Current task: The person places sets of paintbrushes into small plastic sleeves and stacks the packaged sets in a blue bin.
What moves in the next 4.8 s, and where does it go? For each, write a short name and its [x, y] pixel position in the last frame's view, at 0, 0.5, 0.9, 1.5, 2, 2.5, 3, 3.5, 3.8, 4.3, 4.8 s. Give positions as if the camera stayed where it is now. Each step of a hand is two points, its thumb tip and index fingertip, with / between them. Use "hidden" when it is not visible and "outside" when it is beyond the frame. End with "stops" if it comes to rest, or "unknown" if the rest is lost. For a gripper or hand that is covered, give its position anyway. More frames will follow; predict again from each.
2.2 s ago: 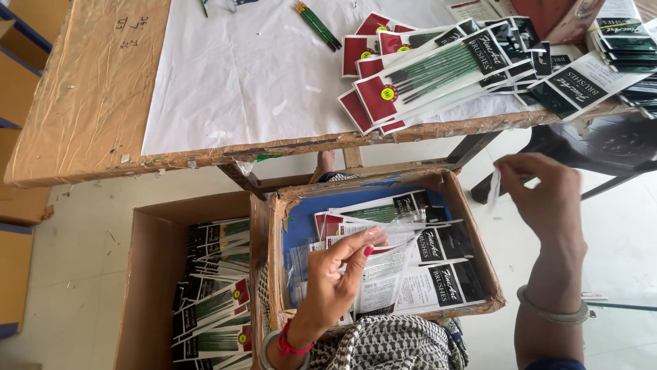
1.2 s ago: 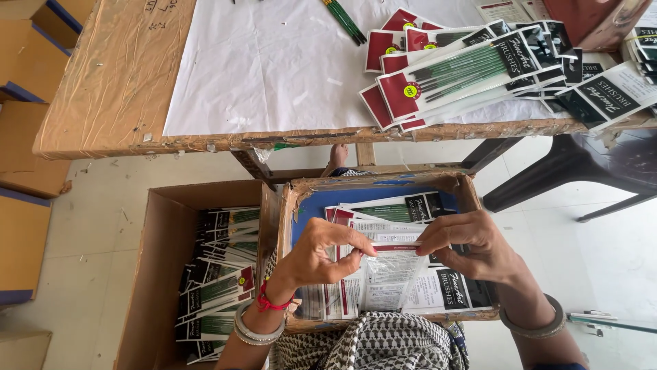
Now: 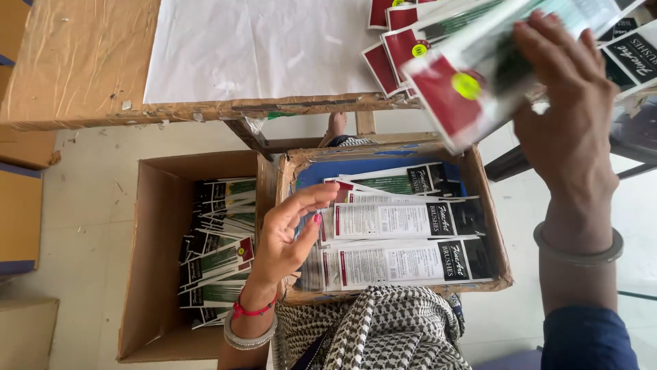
paintbrush packet: [518, 57] [485, 73] [485, 73] [459, 156] outside outside stops
paintbrush packet: [402, 219] [397, 213] [387, 245] [431, 285] [522, 210] [494, 207] [394, 204] [387, 233] [411, 211] [412, 199] [442, 263]
left hand: [314, 220]/[330, 198] [310, 219]/[317, 210] [313, 195]/[315, 181] [435, 167]/[439, 154] [521, 17]/outside [484, 122]/[486, 93] [384, 201]/[391, 194] [389, 211]/[399, 185] [393, 218]/[408, 190] [380, 204]/[392, 185] [379, 243]/[397, 240]
right hand: [506, 81]/[513, 54] [384, 224]/[379, 195] [403, 242]/[390, 232] [429, 295]/[419, 272] [478, 210]/[486, 197] [463, 228]/[472, 219] [405, 219]/[425, 187] [397, 207]/[391, 177] [510, 162]/[507, 155] [433, 194]/[431, 186] [477, 228]/[474, 235]

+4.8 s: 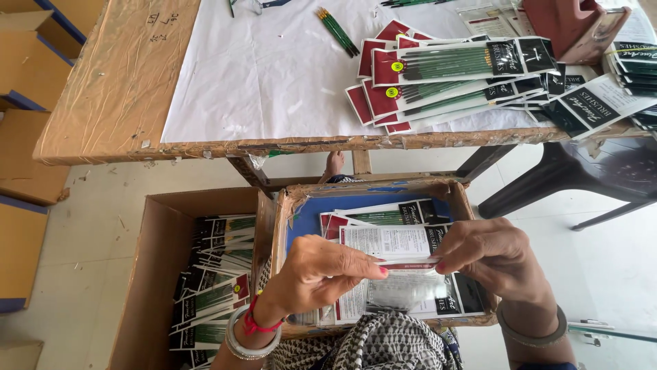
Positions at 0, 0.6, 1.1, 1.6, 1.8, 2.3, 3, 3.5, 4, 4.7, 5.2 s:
paintbrush packet: [406, 283] [394, 253] [431, 77] [438, 66] [441, 61] [449, 48] stops
paintbrush packet: [406, 298] [406, 298] [406, 298] [392, 288] [385, 281] [384, 265] [374, 270] [380, 257] [372, 268] [383, 261] [373, 264]
left hand: [366, 276]/[379, 271] [359, 253]/[362, 245] [331, 288]/[334, 274] [338, 290]/[337, 287] [361, 283]/[360, 275] [362, 244]/[367, 235] [372, 238]/[382, 220] [367, 235]/[377, 222] [381, 243]/[389, 225] [376, 257]/[387, 239] [361, 247]/[366, 237]
right hand: [452, 263]/[449, 269] [428, 240]/[432, 237] [441, 119]/[431, 106] [374, 297]/[372, 275] [381, 288]/[379, 266] [398, 273]/[405, 259] [378, 280]/[374, 240] [495, 218]/[489, 224] [396, 257]/[392, 234] [516, 194]/[514, 187] [416, 236]/[418, 236]

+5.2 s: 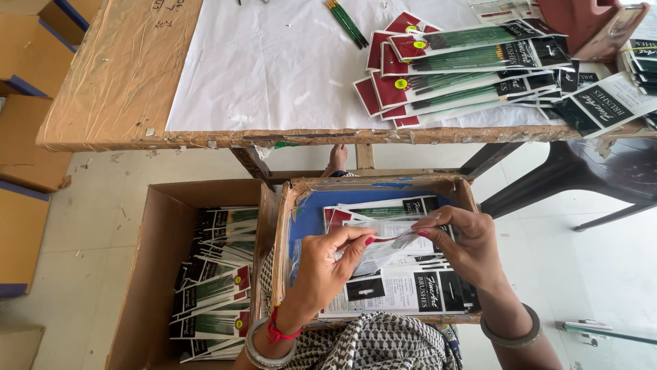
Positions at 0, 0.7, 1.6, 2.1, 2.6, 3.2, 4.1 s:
paintbrush packet: [382, 257] [370, 255] [467, 85] stops
paintbrush packet: [406, 292] [406, 292] [406, 292] [406, 292] [406, 292] [400, 239] [422, 253]
left hand: [368, 241]/[373, 231] [358, 243]/[357, 236] [326, 286]/[323, 266] [337, 282]/[338, 267] [336, 277]/[333, 264] [367, 251]/[341, 210] [412, 265]/[419, 244]
right hand: [422, 231]/[424, 230] [411, 234]/[411, 234] [432, 260]/[426, 241] unknown

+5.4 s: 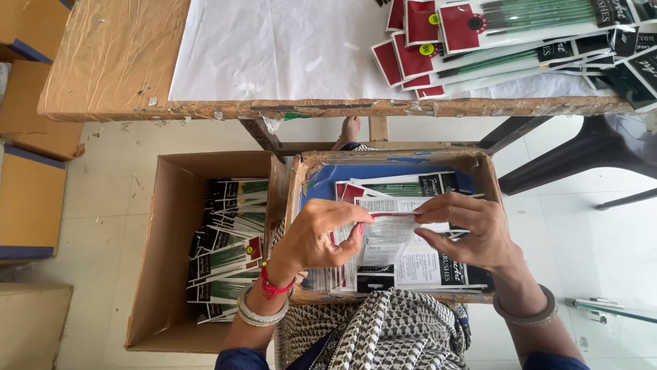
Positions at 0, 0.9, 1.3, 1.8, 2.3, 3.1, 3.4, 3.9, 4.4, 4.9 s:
paintbrush packet: [386, 245] [544, 75] stops
paintbrush packet: [421, 267] [421, 267] [403, 257] [397, 228] [401, 243] [406, 240] [401, 242] [402, 234] [400, 243] [401, 236]
left hand: [363, 229]/[369, 223] [332, 237]/[343, 236] [257, 155]/[237, 125] [384, 201]/[390, 186] [401, 214]/[411, 204] [410, 222]/[421, 202] [407, 225]/[419, 205] [387, 214]/[401, 197] [379, 223]/[384, 212] [383, 222]/[381, 211]
right hand: [429, 227]/[421, 218] [402, 257]/[396, 232] [398, 266]/[394, 257] [401, 250]/[400, 236] [407, 214]/[400, 190] [409, 222]/[429, 198] [416, 209]/[438, 194] [492, 169]/[502, 149] [432, 217]/[436, 216] [439, 223]/[429, 217]

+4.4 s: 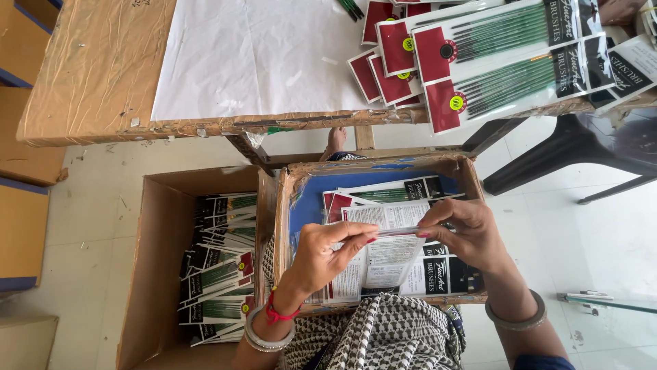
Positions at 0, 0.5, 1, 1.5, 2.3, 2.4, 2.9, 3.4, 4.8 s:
paintbrush packet: [392, 259] [393, 253] [602, 209] hidden hidden hidden hidden hidden hidden
stack of paintbrush packets: [472, 53] [472, 53] [472, 53] [490, 61] [509, 90] [510, 92] [372, 85] [227, 237] [197, 217]
paintbrush packet: hidden hidden [402, 241] [402, 241] [402, 241] [402, 241] [402, 241] [402, 241] [389, 236]
left hand: [371, 240]/[374, 228] [375, 238]/[372, 228] [378, 129]/[396, 127] outside [525, 74]/[490, 73] [521, 88]/[493, 79] [292, 152]/[248, 81] [242, 273]/[237, 275] [329, 229]/[315, 192]
right hand: [423, 229]/[427, 228] [430, 234]/[420, 229] [589, 178]/[591, 167] [485, 106]/[568, 86] [524, 116]/[499, 102] [525, 118]/[503, 105] [373, 108]/[347, 112] [236, 241]/[214, 205] [377, 261]/[378, 251]

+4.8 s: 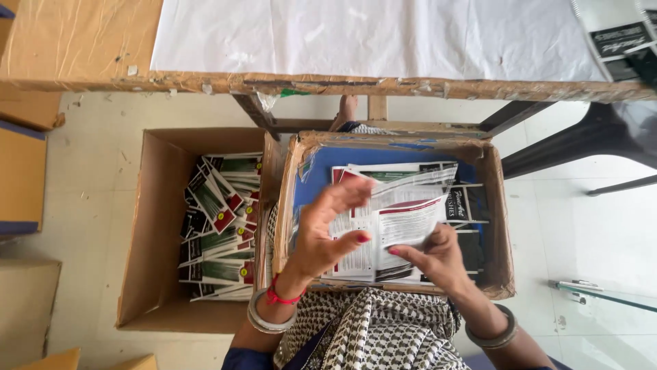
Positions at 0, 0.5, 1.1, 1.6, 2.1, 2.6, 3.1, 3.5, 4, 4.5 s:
paintbrush packet: [409, 224] [399, 240] [407, 227] [403, 238] [392, 232] [582, 106] [557, 1] stops
paintbrush packet: hidden hidden [434, 258] [434, 258] [434, 258] [434, 258] [434, 258] [428, 256] [414, 245] hidden
left hand: [369, 224]/[354, 181] [408, 207]/[417, 191] [395, 208]/[407, 188] [382, 218]/[385, 208] [375, 213]/[374, 204] [397, 325]/[414, 343] outside/[456, 364] [303, 239]/[289, 214] [297, 213]/[297, 193] [400, 217]/[396, 183]
right hand: [397, 250]/[398, 240] [423, 207]/[427, 189] [534, 166]/[535, 147] [438, 206]/[438, 205] [429, 212]/[425, 208] [575, 111]/[594, 92] [397, 260]/[391, 233] [395, 249]/[394, 244] [408, 244]/[401, 239] [381, 249]/[384, 221]

